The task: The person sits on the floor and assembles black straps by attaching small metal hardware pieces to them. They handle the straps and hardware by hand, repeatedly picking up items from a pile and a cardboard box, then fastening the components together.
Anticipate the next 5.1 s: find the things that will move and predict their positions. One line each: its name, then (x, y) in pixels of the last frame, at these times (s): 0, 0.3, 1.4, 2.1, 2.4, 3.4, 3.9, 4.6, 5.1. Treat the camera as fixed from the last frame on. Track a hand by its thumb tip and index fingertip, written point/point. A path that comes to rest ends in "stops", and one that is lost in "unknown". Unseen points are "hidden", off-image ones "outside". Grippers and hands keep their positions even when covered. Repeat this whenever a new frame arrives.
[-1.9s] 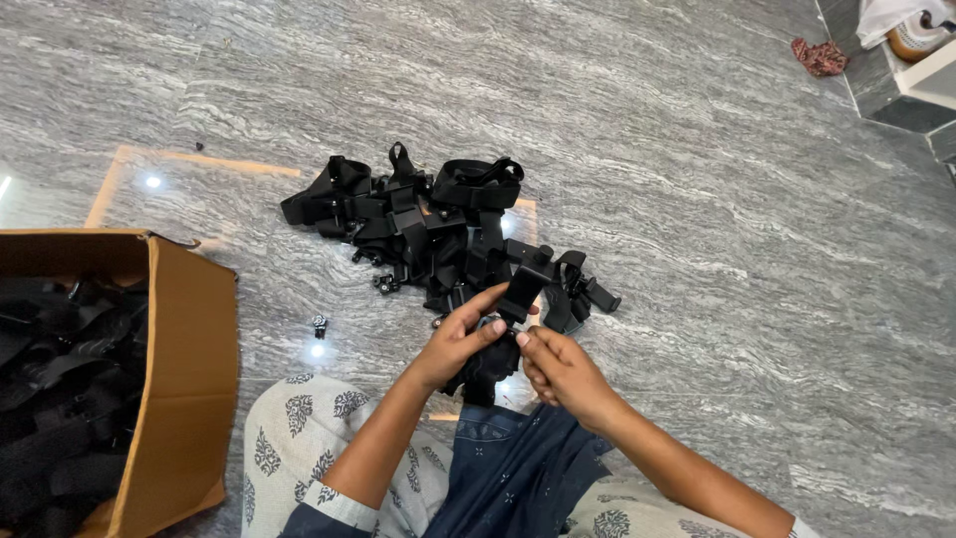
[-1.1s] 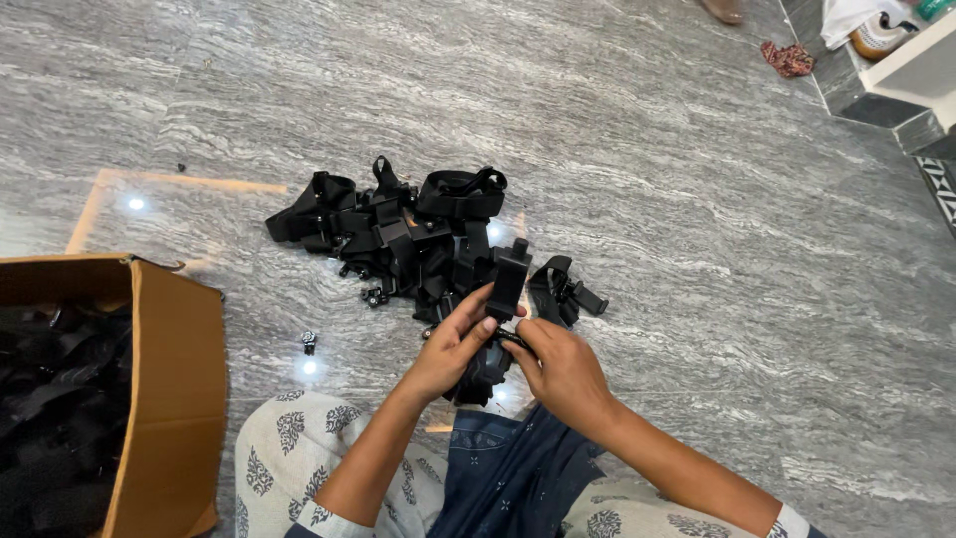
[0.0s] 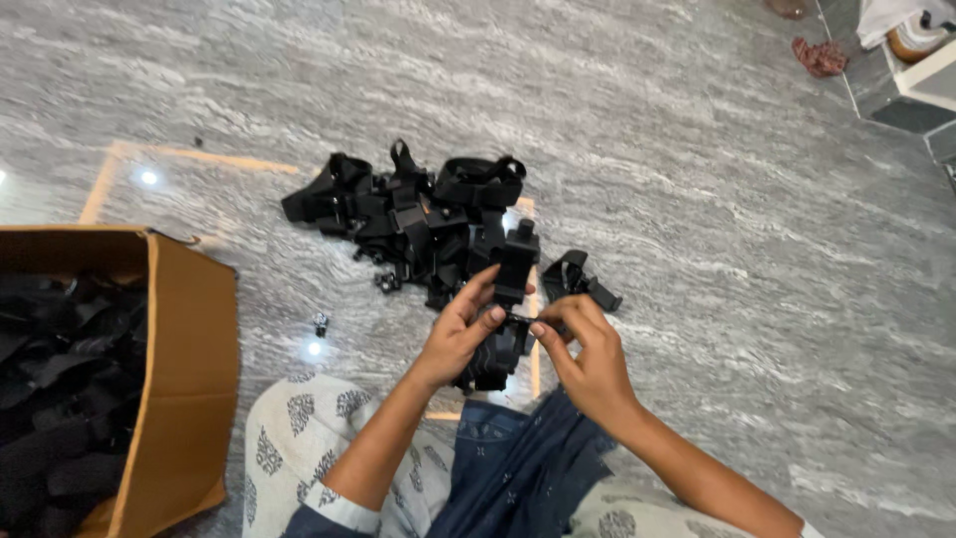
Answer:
black head strap with phone clamp: (505, 315) (501, 316) (506, 319) (519, 315) (524, 320) (523, 309) (515, 310) (512, 309) (509, 305)
left hand: (505, 312)/(509, 266) (503, 310)/(507, 265) (506, 309)/(511, 269) (521, 361)/(505, 261) (498, 356)/(507, 268) (519, 319)/(514, 273) (512, 317)/(506, 267) (509, 314)/(504, 265) (509, 307)/(507, 263)
right hand: (532, 330)/(540, 317) (530, 337)/(542, 308) (532, 334)/(536, 319) (546, 325)/(543, 313) (554, 326)/(551, 312) (554, 319)/(553, 305) (546, 322)/(550, 304) stops

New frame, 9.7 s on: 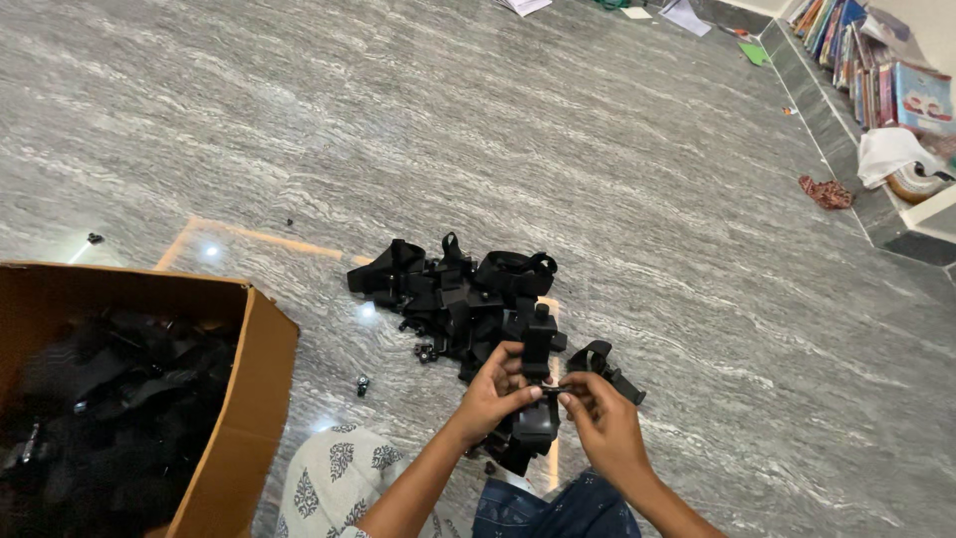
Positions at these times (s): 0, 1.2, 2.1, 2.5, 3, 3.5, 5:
right hand: (562, 395)/(563, 382) (571, 388)/(565, 384) (558, 399)/(562, 387) (564, 392)/(563, 407) (571, 390)/(569, 412) (563, 394)/(562, 407) (561, 392)/(599, 325)

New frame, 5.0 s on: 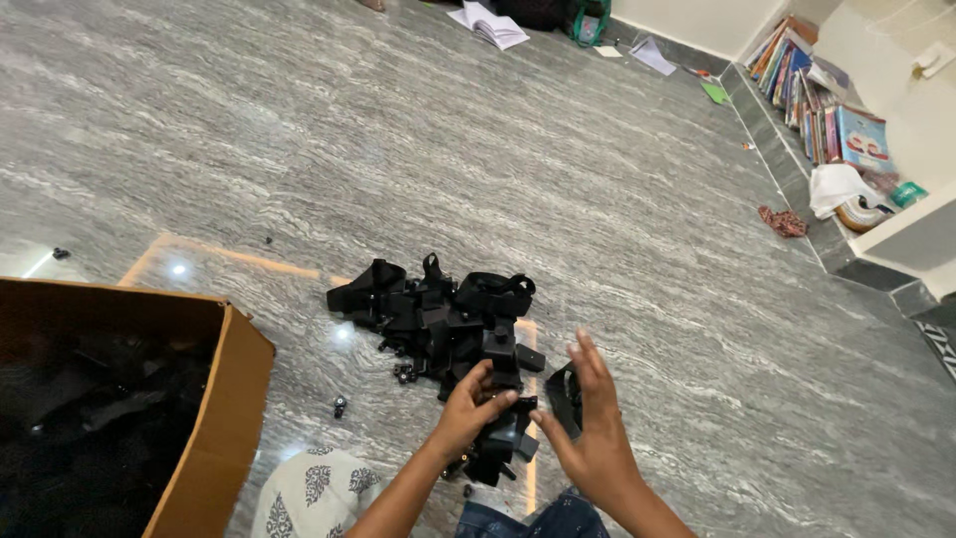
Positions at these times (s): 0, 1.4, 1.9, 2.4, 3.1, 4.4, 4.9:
left hand: (512, 396)/(508, 368) (515, 398)/(513, 370) (519, 405)/(516, 375) (520, 410)/(518, 379) (514, 417)/(515, 386) (503, 409)/(501, 367) (501, 410)/(505, 369)
right hand: (536, 413)/(573, 346) (531, 420)/(536, 402) (536, 425)/(545, 403) (536, 425)/(543, 413) (533, 431)/(541, 422) (548, 425)/(541, 413) (528, 431)/(534, 407)

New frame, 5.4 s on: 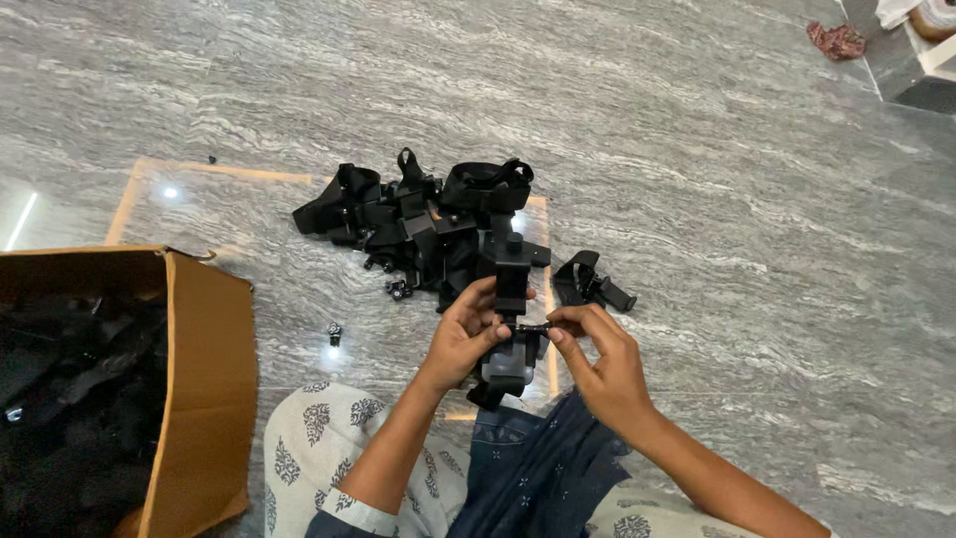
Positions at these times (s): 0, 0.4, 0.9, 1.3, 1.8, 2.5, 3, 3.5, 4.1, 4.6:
black head strap with phone clamp: (509, 327) (509, 326) (509, 327) (510, 327) (527, 339) (524, 330) (526, 333) (527, 328) stops
left hand: (510, 329)/(509, 277) (510, 330)/(510, 279) (509, 328)/(508, 277) (511, 331)/(511, 280) (534, 348)/(526, 287) (529, 344)/(516, 281) (529, 351)/(522, 288) (530, 344)/(519, 283) stops
right hand: (550, 335)/(552, 319) (547, 341)/(549, 321) (549, 344)/(551, 327) (548, 342)/(547, 326) (568, 318)/(570, 349) (552, 348)/(561, 336) (562, 330)/(565, 334) (554, 335)/(558, 325) (560, 334)/(559, 326) (563, 326)/(562, 307)

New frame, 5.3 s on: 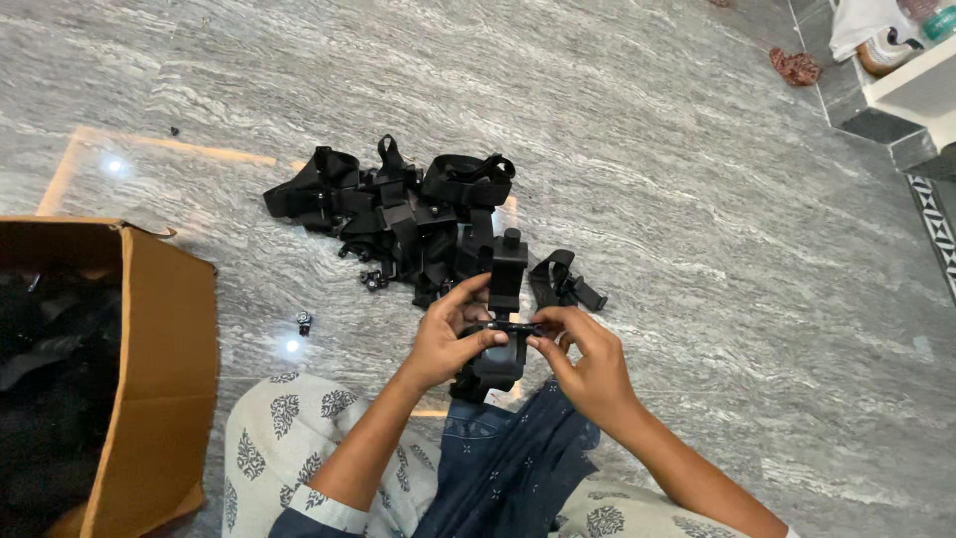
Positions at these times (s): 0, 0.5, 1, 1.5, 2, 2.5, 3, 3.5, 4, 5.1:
black head strap with phone clamp: (502, 321) (504, 326) (506, 334) (509, 340) (506, 334) (514, 342) (490, 371) (483, 387) (476, 381) (474, 372)
left hand: (503, 339)/(491, 276) (506, 338)/(495, 279) (510, 337)/(494, 280) (510, 335)/(513, 291) (512, 340)/(504, 282) (515, 343)/(506, 283) (497, 346)/(488, 355) (503, 357)/(493, 382) (500, 348)/(494, 369) (492, 333)/(499, 352)
right hand: (533, 340)/(538, 320) (531, 331)/(535, 321) (536, 323)/(541, 337) (517, 349)/(531, 329) (525, 338)/(546, 335) (539, 327)/(547, 343) (552, 334)/(557, 332) (544, 341)/(553, 351) (553, 343)/(542, 337) (563, 324)/(564, 312)

